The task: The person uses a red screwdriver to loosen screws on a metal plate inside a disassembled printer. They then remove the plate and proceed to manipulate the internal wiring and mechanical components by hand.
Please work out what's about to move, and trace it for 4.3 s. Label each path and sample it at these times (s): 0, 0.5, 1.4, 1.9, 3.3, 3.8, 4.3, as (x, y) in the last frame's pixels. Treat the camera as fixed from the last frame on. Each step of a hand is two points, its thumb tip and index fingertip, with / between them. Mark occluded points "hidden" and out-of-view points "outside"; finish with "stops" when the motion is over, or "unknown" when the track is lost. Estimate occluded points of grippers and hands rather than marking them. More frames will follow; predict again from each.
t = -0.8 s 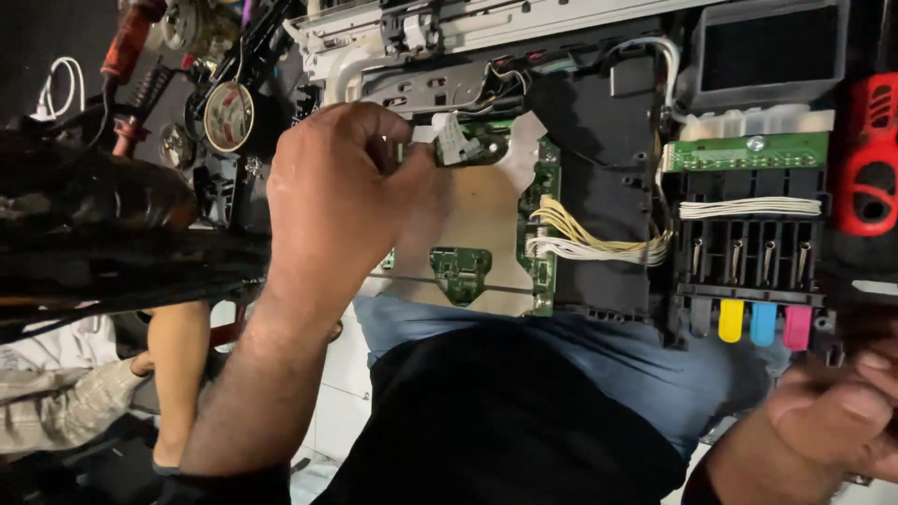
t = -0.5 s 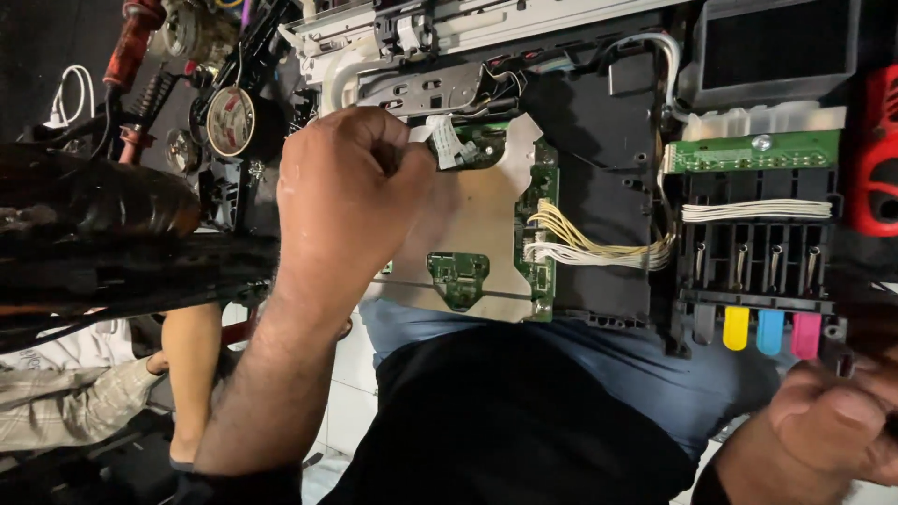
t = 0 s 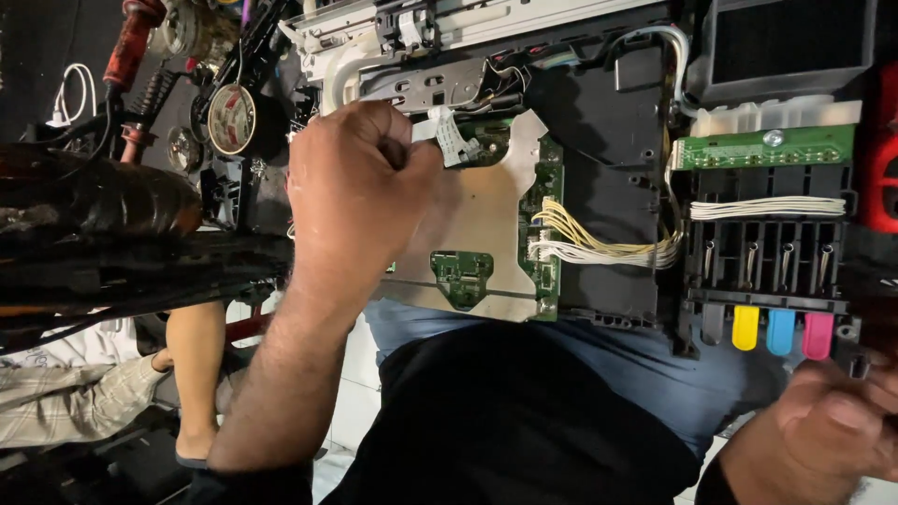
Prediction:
left hand: (409, 162)/(392, 187) (412, 162)/(399, 189) (369, 161)/(375, 155) (236, 253)/(233, 236) (364, 315)/(345, 266) unknown
right hand: (869, 396)/(850, 371) (849, 401)/(850, 375) outside/(895, 376) (867, 376)/(875, 401) (880, 469)/(843, 348) (744, 375)/(880, 278) (778, 333)/(846, 297)

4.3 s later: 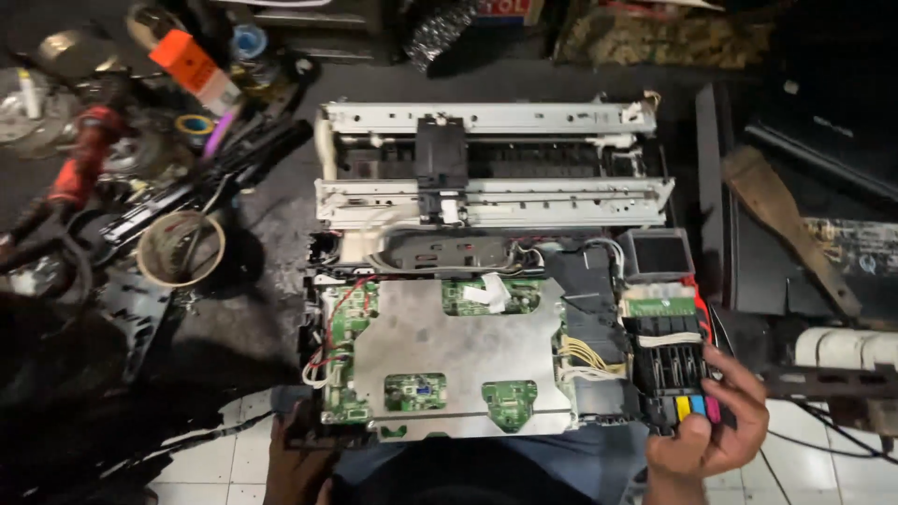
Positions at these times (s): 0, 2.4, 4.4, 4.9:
left hand: (331, 473)/(337, 445) (338, 439)/(345, 416) (342, 444)/(349, 419) (338, 465)/(336, 412)
right hand: (701, 411)/(712, 386) outside outside unknown

